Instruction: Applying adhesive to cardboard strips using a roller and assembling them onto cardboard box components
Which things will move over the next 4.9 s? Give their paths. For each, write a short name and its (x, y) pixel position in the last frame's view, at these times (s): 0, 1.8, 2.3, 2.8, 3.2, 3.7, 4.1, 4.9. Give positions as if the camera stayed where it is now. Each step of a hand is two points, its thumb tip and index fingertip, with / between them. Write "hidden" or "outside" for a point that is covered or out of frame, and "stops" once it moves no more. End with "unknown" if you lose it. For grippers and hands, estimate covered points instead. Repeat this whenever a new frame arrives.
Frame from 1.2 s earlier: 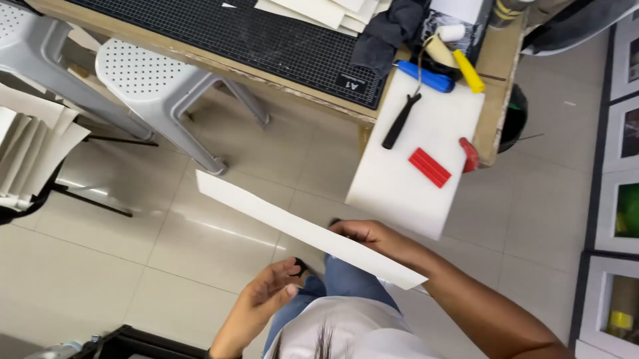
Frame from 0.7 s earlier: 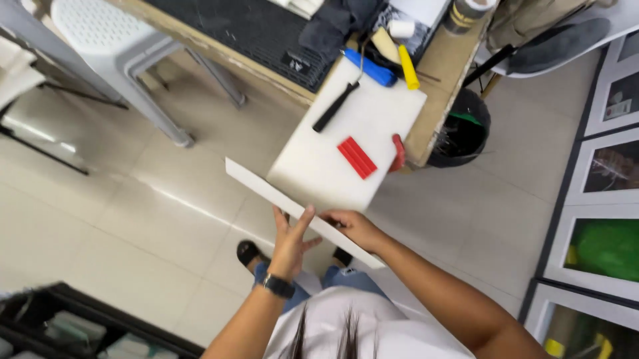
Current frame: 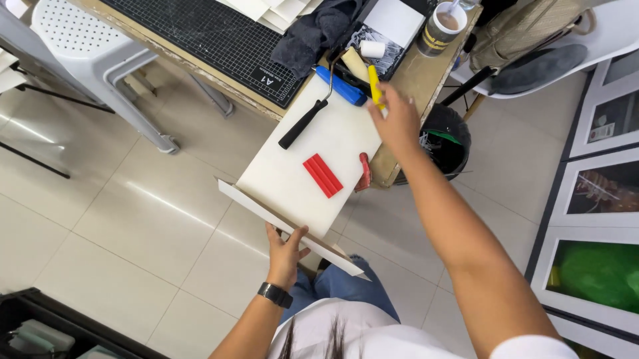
small roller with yellow handle: (373, 73) (387, 28) (398, 33) (385, 27) (385, 27) (344, 215) (365, 264) (370, 268)
right hand: (369, 104)/(377, 88) (402, 27)/(397, 20) (412, 33)/(405, 26) (404, 33)/(401, 27) (399, 42)/(395, 30) (370, 239)/(356, 226) (385, 294)/(372, 280) (386, 299)/(375, 281)

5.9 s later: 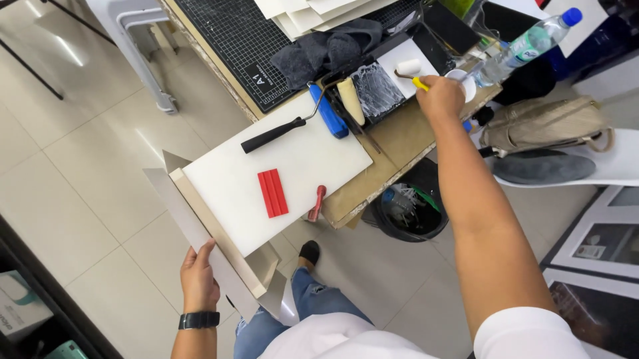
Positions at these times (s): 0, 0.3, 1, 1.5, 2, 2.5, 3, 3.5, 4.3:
small roller with yellow handle: (416, 81) (419, 84) (409, 100) (398, 81) (406, 99) (390, 76) (404, 100) (392, 88) (294, 226)
left hand: (213, 242)/(210, 245) (216, 242)/(215, 244) (216, 242)/(216, 247) (218, 242)/(215, 254) (213, 247)/(203, 250) (216, 243)/(209, 238) (217, 242)/(213, 240) (220, 242)/(213, 235) (216, 234)/(216, 229)
right hand: (420, 90)/(422, 80) (425, 89)/(424, 79) (415, 100)/(413, 93) (408, 89)/(406, 81) (413, 94)/(412, 86) (403, 85)/(402, 76) (414, 95)/(412, 90) (404, 95)/(402, 84) (311, 247)/(303, 229)

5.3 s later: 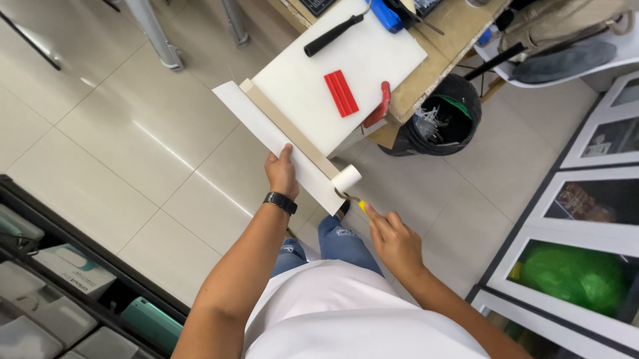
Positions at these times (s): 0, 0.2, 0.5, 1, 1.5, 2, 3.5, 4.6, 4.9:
small roller with yellow handle: (359, 202) (357, 196) (337, 173) (329, 165) (328, 171) (314, 160) (256, 99) (263, 90) (267, 89)
right hand: (372, 224)/(365, 206) (372, 222)/(365, 204) (351, 197)/(342, 178) (345, 189)/(336, 173) (343, 194)/(333, 176) (328, 180)/(319, 162) (275, 124)/(265, 103) (276, 112)/(266, 91) (279, 109)/(271, 88)

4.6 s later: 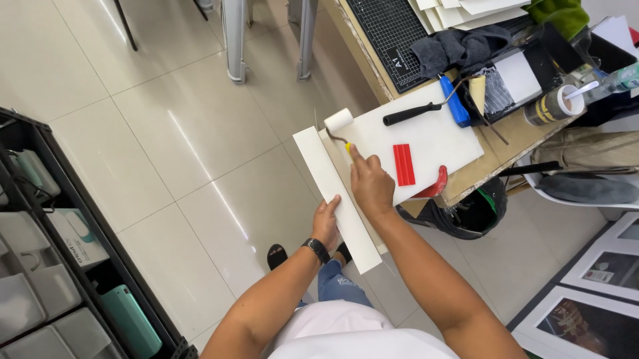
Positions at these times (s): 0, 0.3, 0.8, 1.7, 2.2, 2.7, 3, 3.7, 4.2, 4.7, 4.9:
small roller with yellow handle: (347, 145) (351, 144) (349, 178) (345, 172) (357, 199) (372, 227) (348, 178) (377, 230) (387, 249) (403, 276) (407, 277)
right hand: (353, 166)/(350, 146) (356, 165)/(354, 145) (358, 199)/(354, 179) (352, 193)/(350, 171) (363, 218)/(361, 198) (379, 250)/(376, 229) (356, 201)/(354, 181) (385, 258)/(383, 238) (393, 275)/(391, 253) (409, 301)/(406, 279) (415, 303)/(411, 281)

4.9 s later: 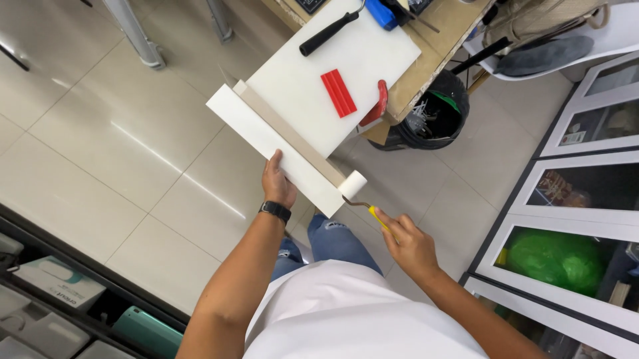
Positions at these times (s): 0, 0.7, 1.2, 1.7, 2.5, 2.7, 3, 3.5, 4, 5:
cardboard box piece with white paper flaps: (282, 148) (286, 143) (285, 123) (264, 106) (284, 118) (282, 120) (283, 116) (278, 109) stops
small roller with yellow handle: (370, 207) outside outside outside hidden hidden hidden hidden hidden hidden
red plastic squeegee: (338, 93) (338, 93) (332, 87) (300, 106) (254, 147) (255, 149) (262, 145) (269, 144) (303, 159) (336, 171)
left hand: (277, 149)/(280, 145) (297, 152)/(294, 155) (291, 144)/(258, 116) (278, 130)/(292, 111) (284, 120)/(285, 112) (282, 120)/(285, 114) (283, 118)/(286, 113) (267, 109)/(282, 103) (250, 119)/(280, 112) (251, 107)/(285, 102)
right hand: (386, 228)/(376, 210) (417, 6)/outside (328, 100)/(343, 80) (309, 83)/(307, 98) (256, 118)/(262, 123) (258, 120)/(261, 126) (276, 117)/(262, 122) (286, 117)/(265, 130) (312, 151)/(317, 164) (322, 178)/(344, 165)

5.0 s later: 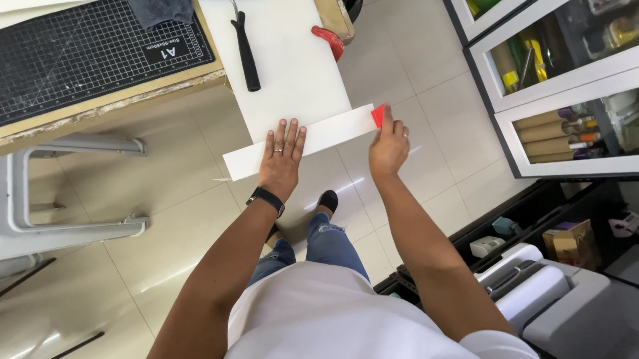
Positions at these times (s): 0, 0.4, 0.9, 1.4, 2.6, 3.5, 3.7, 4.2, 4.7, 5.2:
cardboard box piece with white paper flaps: (304, 141) (304, 141) (304, 140) (301, 140) (304, 140) (322, 133) stops
red plastic squeegee: (379, 117) (377, 116) (349, 127) (322, 135) (289, 152) (273, 148) (334, 133) (304, 138) (258, 155) (261, 167)
left hand: (290, 160)/(302, 129) (291, 160)/(302, 129) (294, 161)/(301, 128) (295, 159)/(298, 128) (288, 160)/(265, 130) (275, 171)/(235, 141) (273, 179)/(239, 142) (266, 183)/(240, 144) stops
right hand: (376, 132)/(380, 107) (373, 133)/(378, 109) (347, 144)/(349, 122) (339, 146)/(336, 126) (306, 162)/(299, 140) (289, 162)/(287, 141) (332, 150)/(335, 127) (303, 155)/(298, 135) (274, 153)/(256, 147) (273, 161)/(256, 161)

